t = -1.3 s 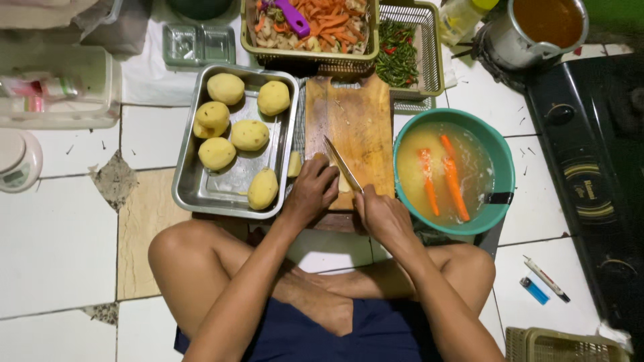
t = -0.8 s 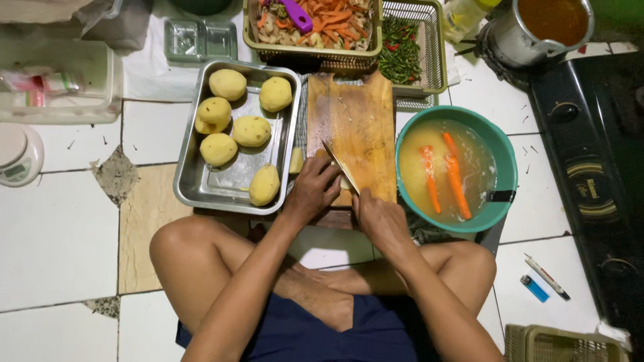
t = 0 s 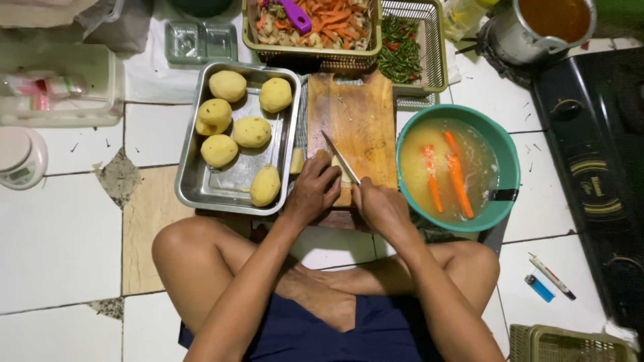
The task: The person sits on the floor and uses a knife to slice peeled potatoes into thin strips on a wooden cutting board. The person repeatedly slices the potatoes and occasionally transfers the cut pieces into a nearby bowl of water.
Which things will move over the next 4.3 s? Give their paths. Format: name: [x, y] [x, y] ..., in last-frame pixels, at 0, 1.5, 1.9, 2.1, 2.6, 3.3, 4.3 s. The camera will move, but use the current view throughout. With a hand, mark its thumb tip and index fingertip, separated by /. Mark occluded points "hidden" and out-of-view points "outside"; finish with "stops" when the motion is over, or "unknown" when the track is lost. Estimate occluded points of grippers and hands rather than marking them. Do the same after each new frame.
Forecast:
right hand: [351, 187]/[366, 194] [353, 189]/[366, 199] [352, 189]/[367, 198] [353, 198]/[367, 208] [352, 198]/[366, 208] [356, 191]/[371, 202] [346, 198]/[361, 209]

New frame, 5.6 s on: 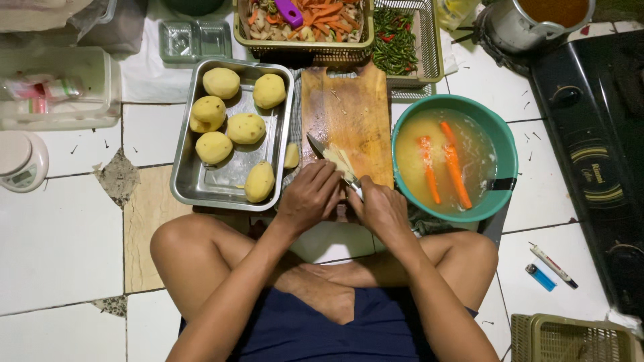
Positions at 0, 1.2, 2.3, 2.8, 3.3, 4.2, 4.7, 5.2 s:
kitchen knife with white handle: [339, 169] [372, 165] [387, 152] [385, 152] [372, 157] [374, 161] [357, 164] [373, 163]
peeled potato slices: [338, 163] [346, 168] hidden hidden [353, 164] [351, 165] stops
left hand: [342, 185]/[342, 175] [332, 176]/[346, 161] [368, 150]/[365, 150] [369, 157]/[358, 150] [346, 162]/[350, 149] [355, 172]/[349, 161] [354, 172]/[352, 159] [358, 172]/[356, 168]
right hand: [350, 191]/[364, 193] [374, 185]/[376, 192] [386, 174]/[390, 176] [384, 178]/[389, 178] [377, 179]/[385, 185] [371, 188]/[381, 194] [358, 188]/[369, 192] [374, 187]/[383, 192]

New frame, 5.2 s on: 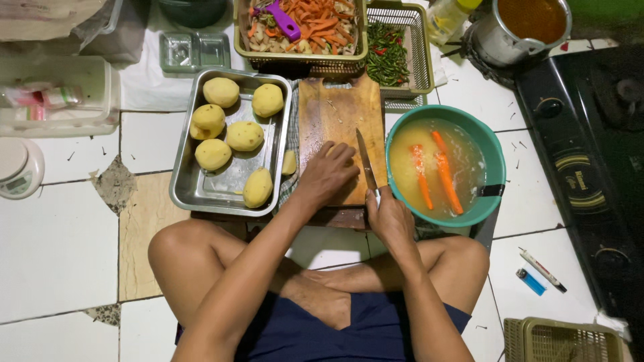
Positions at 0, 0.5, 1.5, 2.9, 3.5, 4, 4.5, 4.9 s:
kitchen knife with white handle: [367, 169] [369, 172] [360, 164] [350, 173] [346, 170] [342, 168] stops
left hand: [353, 178]/[351, 174] [347, 179]/[338, 160] [347, 177]/[345, 169] [344, 178]/[344, 173] [342, 176]/[341, 172] [340, 176]/[339, 172] [338, 183]/[339, 175] [337, 184]/[338, 175]
right hand: [368, 192]/[378, 197] [369, 193]/[378, 198] [361, 187]/[371, 194] [356, 195]/[367, 200] [353, 191]/[365, 199] [347, 190]/[361, 198] [347, 197]/[362, 204] [346, 195]/[357, 202]

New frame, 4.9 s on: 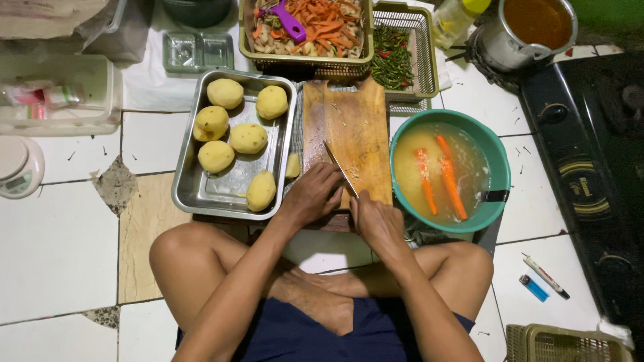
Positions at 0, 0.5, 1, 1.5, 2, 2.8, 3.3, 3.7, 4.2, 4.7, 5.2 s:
kitchen knife with white handle: [344, 175] [345, 174] [340, 173] [342, 177] [337, 173] [335, 178] [334, 172] [333, 179] [329, 176] [327, 180] [332, 178]
left hand: [342, 187]/[342, 179] [339, 190]/[340, 181] [340, 187]/[340, 181] [340, 187]/[337, 181] [339, 187]/[335, 182] [334, 187]/[331, 182] [333, 188]/[328, 183] [334, 189]/[327, 187] [329, 186]/[325, 186] [325, 188]/[322, 190] [323, 190]/[315, 190]
right hand: [351, 199]/[362, 206] [350, 197]/[365, 205] [348, 197]/[360, 204] [348, 200]/[362, 209] [344, 197]/[358, 204] [344, 202]/[357, 208] [341, 195]/[355, 201] [340, 204]/[355, 212] [337, 200]/[351, 207] [334, 206]/[349, 214] [338, 201]/[352, 212]

